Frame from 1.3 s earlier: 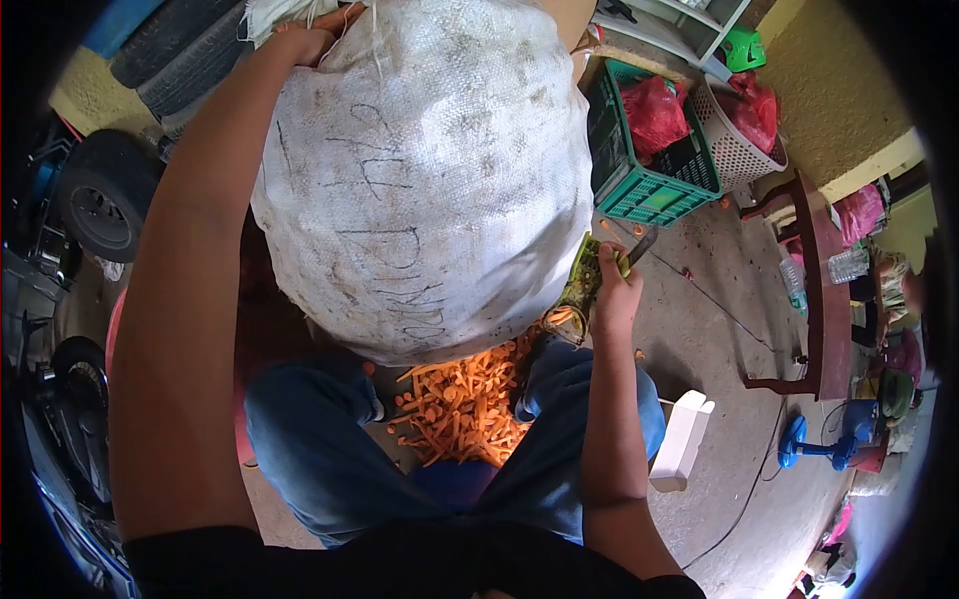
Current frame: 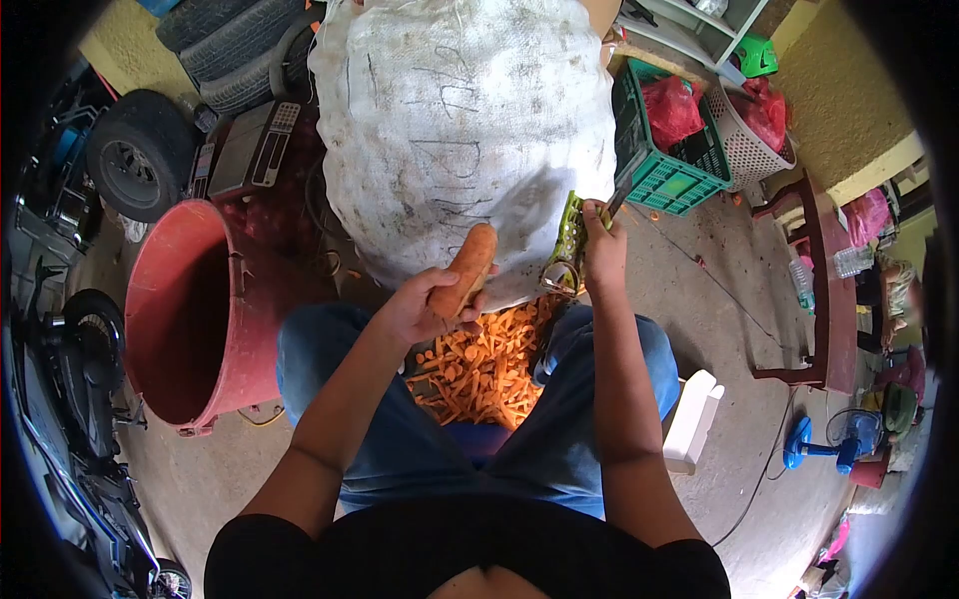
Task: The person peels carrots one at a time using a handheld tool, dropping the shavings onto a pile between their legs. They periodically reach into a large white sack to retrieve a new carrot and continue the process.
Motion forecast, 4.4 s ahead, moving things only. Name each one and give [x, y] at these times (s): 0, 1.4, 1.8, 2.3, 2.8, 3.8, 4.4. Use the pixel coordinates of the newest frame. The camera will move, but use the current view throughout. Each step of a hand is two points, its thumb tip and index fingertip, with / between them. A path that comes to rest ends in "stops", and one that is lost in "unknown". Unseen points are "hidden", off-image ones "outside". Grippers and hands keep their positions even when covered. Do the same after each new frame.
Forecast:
long orange carrot: [465, 271] [512, 334] [484, 319] [483, 310] [497, 312] [483, 312] [466, 302]
green peeler-grater: [566, 244] [558, 228] [482, 282] [495, 272] [575, 229] [484, 271] [487, 274]
small green-handled knife: [614, 207] [600, 205] [522, 242] [551, 221] [627, 206] [523, 240] [543, 229]
left hand: [454, 269]/[492, 279] [488, 298]/[515, 320] [472, 279]/[501, 296] [477, 271]/[506, 290] [481, 285]/[510, 308] [466, 270]/[494, 281] [467, 266]/[494, 276]
right hand: [589, 205]/[580, 207] [584, 194]/[582, 201] [505, 233]/[504, 237] [522, 216]/[518, 223] [605, 193]/[597, 200] [510, 223]/[512, 224] [513, 222]/[509, 229]

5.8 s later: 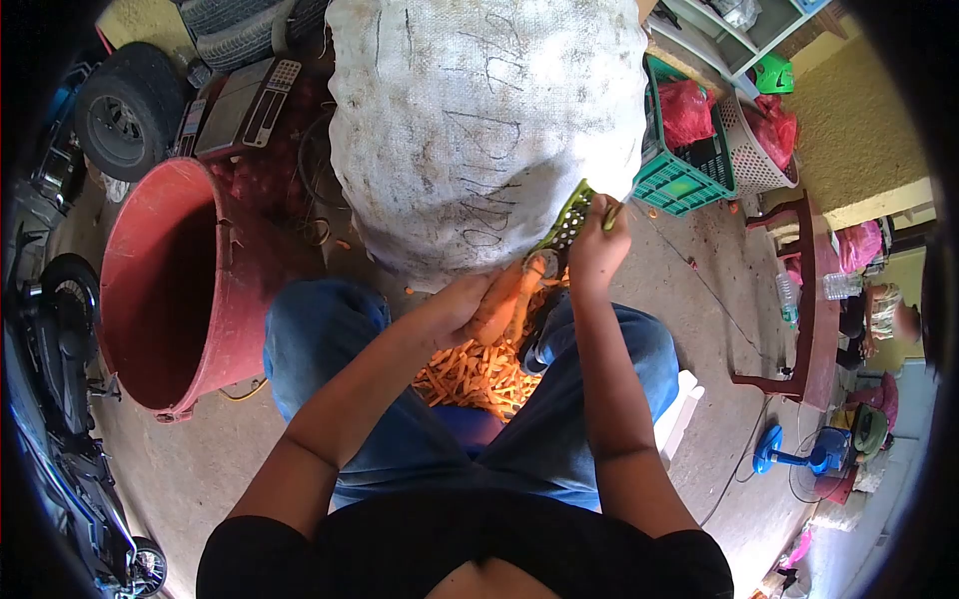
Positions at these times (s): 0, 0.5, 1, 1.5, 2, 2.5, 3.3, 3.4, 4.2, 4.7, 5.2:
long orange carrot: [505, 299] [492, 318] [480, 277] [496, 297] [481, 306] [486, 295] [484, 303] [484, 304] [485, 304] [491, 298] [493, 307]
green peeler-grater: [562, 231] [619, 224] [518, 249] [528, 234] [491, 267] [568, 227] [498, 263] [496, 266] [495, 266] [534, 226] [591, 226]
small green-handled knife: [614, 213] [664, 220] [581, 208] [574, 215] [551, 224] [625, 206] [555, 221] [543, 223] [546, 227] [585, 203] [645, 203]
left hand: [492, 268]/[513, 282] [494, 284]/[513, 302] [470, 248]/[498, 262] [489, 262]/[511, 280] [480, 256]/[503, 264] [486, 260]/[511, 288] [480, 255]/[508, 266] [476, 256]/[504, 265] [473, 249]/[503, 260] [483, 258]/[510, 277] [490, 275]/[507, 304]
right hand: [591, 200]/[586, 203] [651, 204]/[638, 201] [547, 205]/[534, 211] [560, 201]/[560, 207] [520, 219]/[513, 225] [607, 195]/[595, 198] [531, 214]/[530, 215] [521, 218]/[521, 223] [527, 219]/[524, 223] [566, 197]/[565, 199] [622, 199]/[613, 204]

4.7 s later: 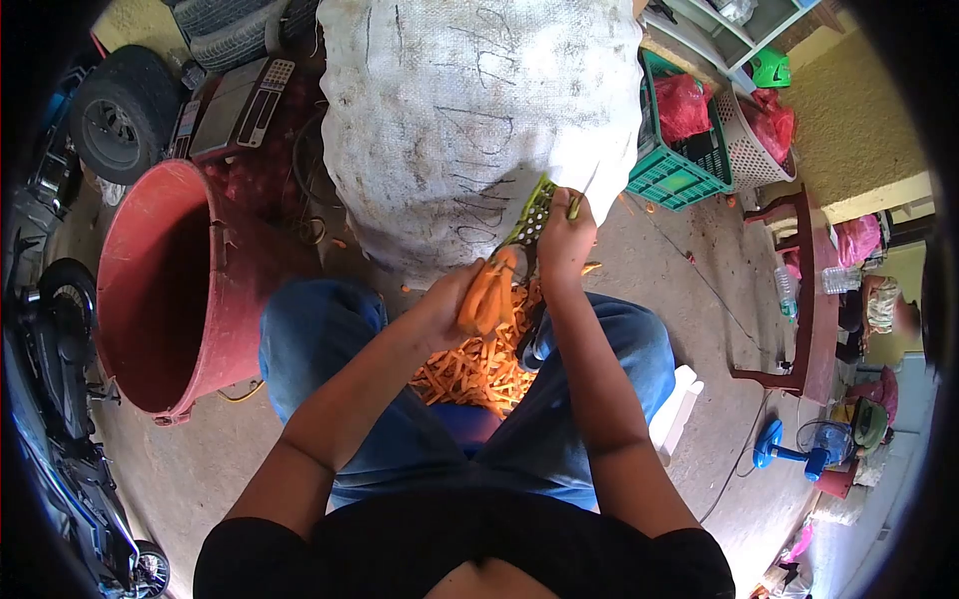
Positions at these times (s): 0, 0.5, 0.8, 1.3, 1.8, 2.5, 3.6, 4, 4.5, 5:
long orange carrot: [485, 295] [488, 304] [475, 274] [480, 266] [491, 291] [450, 254] [472, 322] [466, 307] [429, 259] [457, 244]
green peeler-grater: [529, 222] [586, 221] [526, 259] [516, 289] [505, 285] [491, 279] [518, 240] [556, 226] [498, 252] [483, 286]
small green-handled knife: [580, 198] [642, 197] [549, 227] [508, 266] [505, 254] [501, 238] [579, 200] [610, 202] [532, 220] [521, 219]
left hand: [477, 254]/[505, 273] [484, 272]/[501, 301] [486, 270]/[485, 260] [495, 291]/[495, 260] [500, 311]/[509, 281] [449, 239]/[452, 225] [502, 315]/[501, 310] [492, 302]/[491, 291] [404, 216]/[412, 232] [405, 213]/[441, 217]
right hand: [561, 191]/[559, 194] [618, 194]/[609, 198] [535, 221]/[539, 210] [513, 264]/[515, 246] [487, 264]/[491, 250] [483, 238]/[489, 236] [549, 198]/[539, 204] [586, 192]/[579, 197] [511, 217]/[516, 217] [496, 228]/[497, 231]

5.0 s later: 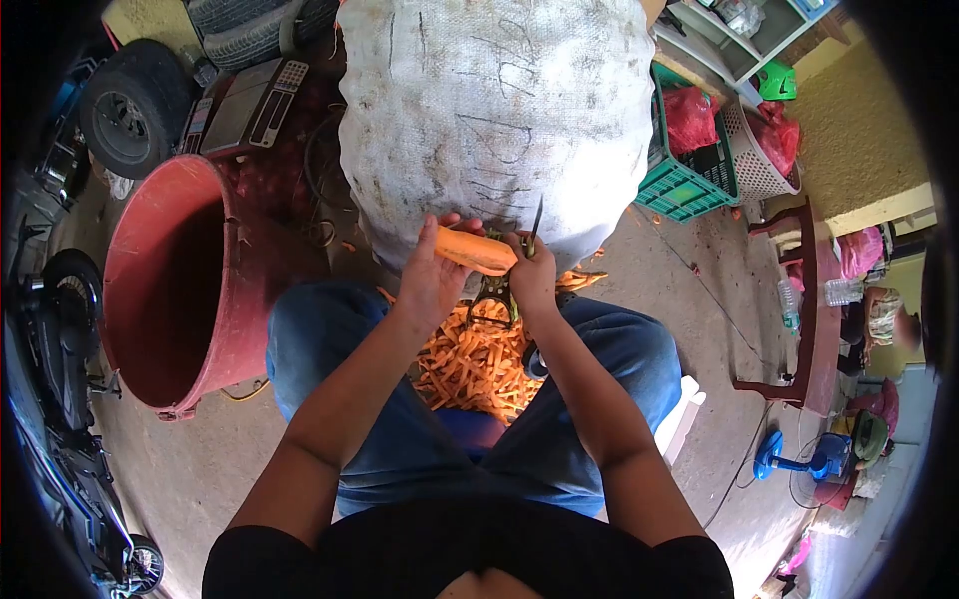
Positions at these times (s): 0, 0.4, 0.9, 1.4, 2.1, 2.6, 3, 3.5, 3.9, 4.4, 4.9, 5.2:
long orange carrot: [474, 250] [506, 281] [492, 243] [474, 225] [482, 219] [481, 218] [474, 214] [472, 208] [470, 207] [473, 210] [473, 249] [478, 266]
green peeler-grater: [496, 292] [531, 231] [522, 292] [521, 289] [533, 311] [523, 295] [515, 283] [509, 279] [502, 276] [503, 279] [501, 295] [510, 309]
small green-handled knife: [535, 228] [553, 219] [502, 255] [515, 252] [498, 262] [492, 244] [481, 229] [479, 217] [481, 210] [494, 213] [500, 236] [505, 246]
left hand: [423, 217]/[458, 223] [497, 283]/[504, 273] [500, 293]/[487, 217] [453, 214]/[490, 209] [458, 215]/[493, 211] [459, 212]/[494, 221] [444, 207]/[484, 232] [485, 230]/[480, 238] [481, 229]/[482, 239] [489, 213]/[484, 227] [491, 252]/[492, 268] [495, 271]/[494, 284]
right hand: [510, 235]/[511, 238] [539, 216]/[543, 219] [522, 265]/[525, 245] [521, 262]/[525, 242] [519, 262]/[526, 249] [516, 239]/[525, 235] [513, 228]/[517, 220] [508, 229]/[516, 218] [506, 225]/[516, 216] [504, 224]/[517, 219] [508, 242]/[523, 232] [514, 247]/[521, 244]

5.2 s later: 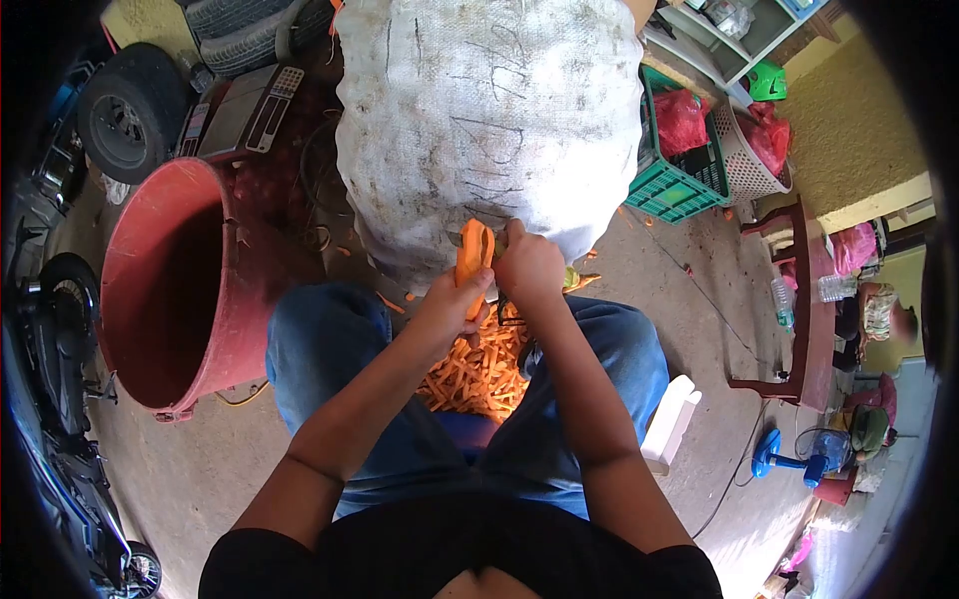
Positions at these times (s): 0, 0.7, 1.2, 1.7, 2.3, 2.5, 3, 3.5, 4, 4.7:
long orange carrot: [474, 264] [477, 298] [457, 305] [479, 301] [471, 270] [473, 273] [467, 280] [501, 324] [484, 276] [303, 217]
green peeler-grater: [505, 307] [534, 295] [554, 287] [548, 291] [508, 317] [505, 317] [498, 322] [471, 279] [495, 295] [556, 274]
small green-handled knife: [499, 246] [534, 240] [559, 236] [552, 246] [502, 279] [499, 279] [491, 269] [491, 260] [523, 227] [591, 226]
left hand: [490, 267]/[488, 281] [499, 331]/[489, 325] [476, 320]/[474, 315] [484, 313]/[488, 291] [480, 289]/[471, 261] [481, 292]/[472, 260] [472, 298]/[464, 267] [527, 346]/[530, 318] [483, 299]/[467, 272] [317, 235]/[294, 226]
right hand: [508, 246]/[515, 244] [505, 260]/[515, 259] [560, 247]/[566, 244] [553, 255]/[560, 250] [508, 286]/[510, 269] [504, 286]/[506, 273] [493, 273]/[493, 260] [479, 267]/[485, 262] [495, 249]/[490, 244] [569, 227]/[565, 227]

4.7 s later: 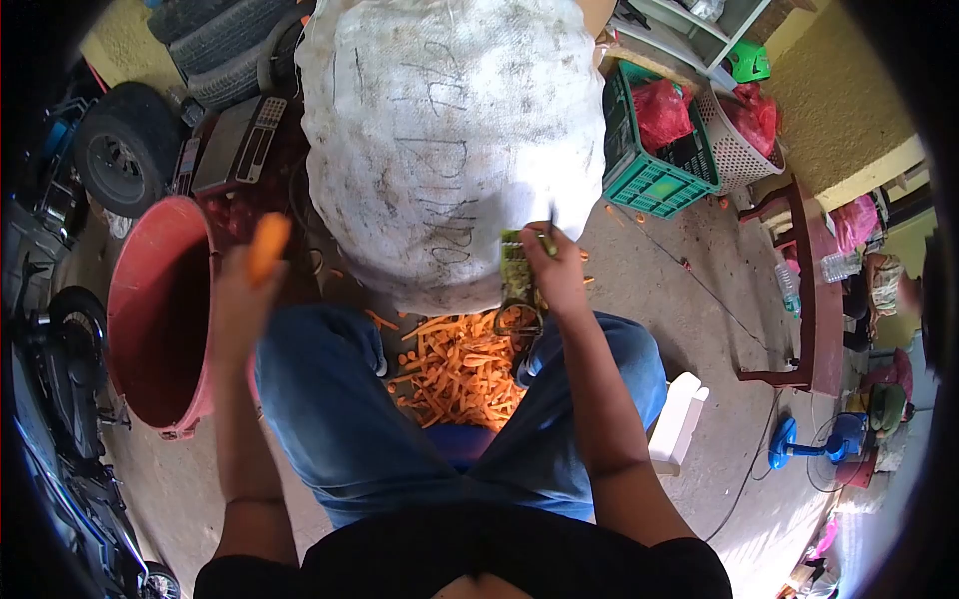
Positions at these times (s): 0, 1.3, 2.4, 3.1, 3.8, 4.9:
green peeler-grater: [517, 282] [568, 209] [577, 202] [562, 242] [488, 275] [502, 258]
small green-handled knife: [550, 229] [622, 183] [630, 178] [614, 209] [543, 229] [545, 230]
short thick orange carrot: hidden outside outside [489, 255] [476, 297] [485, 304]
left hand: [279, 265]/[261, 257] [398, 11]/[398, 16] outside [452, 240]/[507, 248] [467, 267]/[497, 278] [475, 273]/[499, 280]
right hand: [526, 232]/[524, 233] [595, 176]/[586, 179] [603, 171]/[593, 173] [589, 204]/[579, 203] [510, 227]/[508, 234] [528, 213]/[529, 222]

